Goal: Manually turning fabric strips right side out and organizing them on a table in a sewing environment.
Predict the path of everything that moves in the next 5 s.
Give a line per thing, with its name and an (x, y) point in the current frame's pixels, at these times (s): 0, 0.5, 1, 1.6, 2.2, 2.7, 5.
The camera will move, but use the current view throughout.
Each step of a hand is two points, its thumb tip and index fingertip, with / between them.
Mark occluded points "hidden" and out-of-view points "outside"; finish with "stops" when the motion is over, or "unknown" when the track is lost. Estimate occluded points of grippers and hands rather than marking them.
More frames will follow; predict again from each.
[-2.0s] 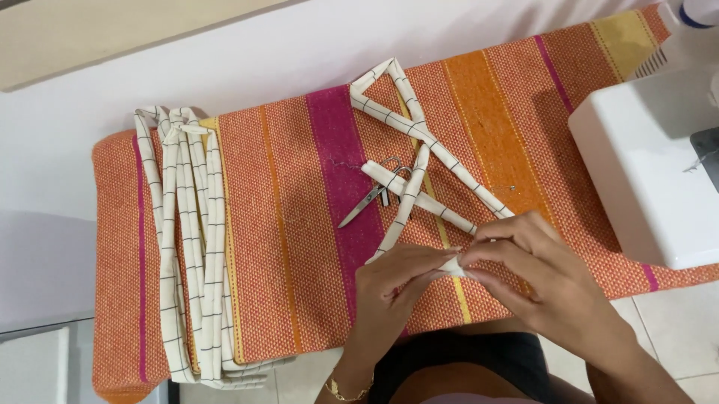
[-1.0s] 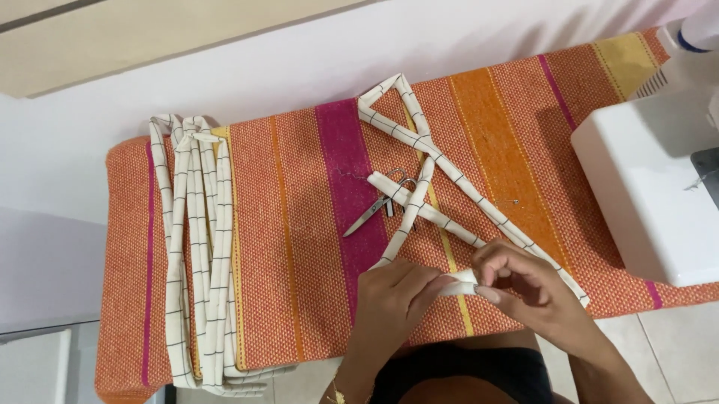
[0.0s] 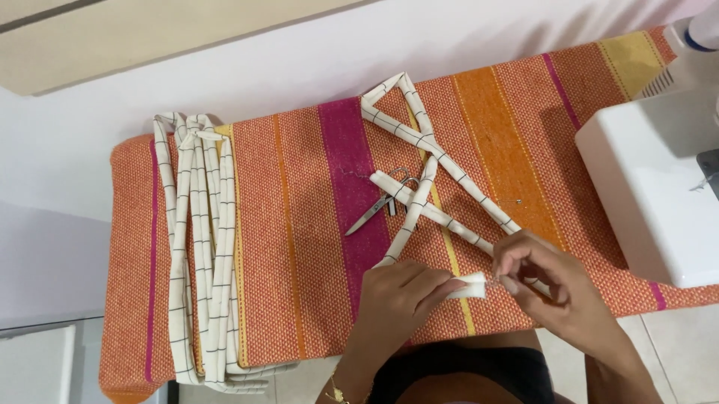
white checked fabric strip: (440, 200) (440, 194) (444, 194) (445, 195) (447, 194) (447, 198) outside
left hand: (464, 285)/(449, 284) (461, 282)/(447, 279) (460, 285)/(446, 281) (467, 289)/(452, 284) (448, 284)/(448, 267) (455, 276)/(464, 278) (214, 370)/(195, 328)
right hand: (496, 286)/(492, 284) (512, 275)/(506, 265) (493, 291)/(487, 283) (494, 286)/(485, 291) (567, 236)/(556, 264) (490, 257)/(483, 249) unknown

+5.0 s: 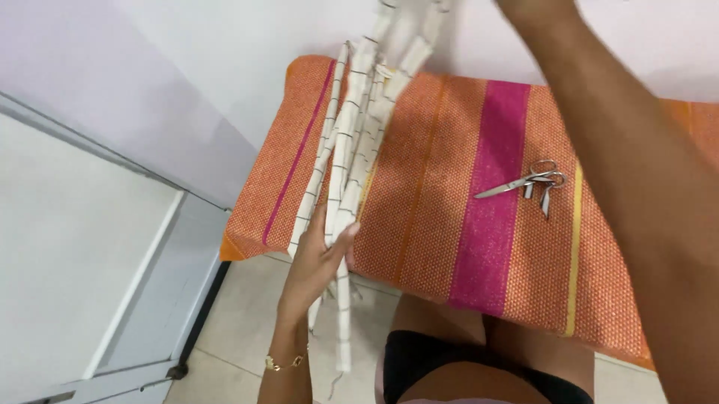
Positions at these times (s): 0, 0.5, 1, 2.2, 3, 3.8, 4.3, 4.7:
white checked fabric strip: (368, 129) (498, 152) (593, 194) stops
metal scissors and snips: (528, 183) (528, 183) (528, 183) (528, 183) (528, 183) (566, 186) outside outside
left hand: (358, 225)/(340, 197) (442, 234)/(430, 207) (643, 268)/(641, 240) outside outside (580, 199)/(574, 193) outside (698, 383)/outside

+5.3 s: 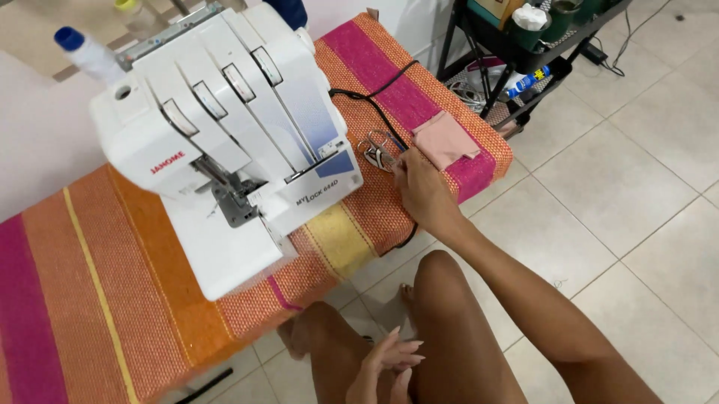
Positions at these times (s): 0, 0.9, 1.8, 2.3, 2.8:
folded pink fabric piece: (446, 140) (446, 140) (424, 136) (472, 314) hidden
left hand: (400, 367)/(394, 326) outside outside unknown
right hand: (396, 168)/(401, 171) (607, 150)/(591, 154) (436, 149)/(441, 136) (472, 333)/(451, 310) outside

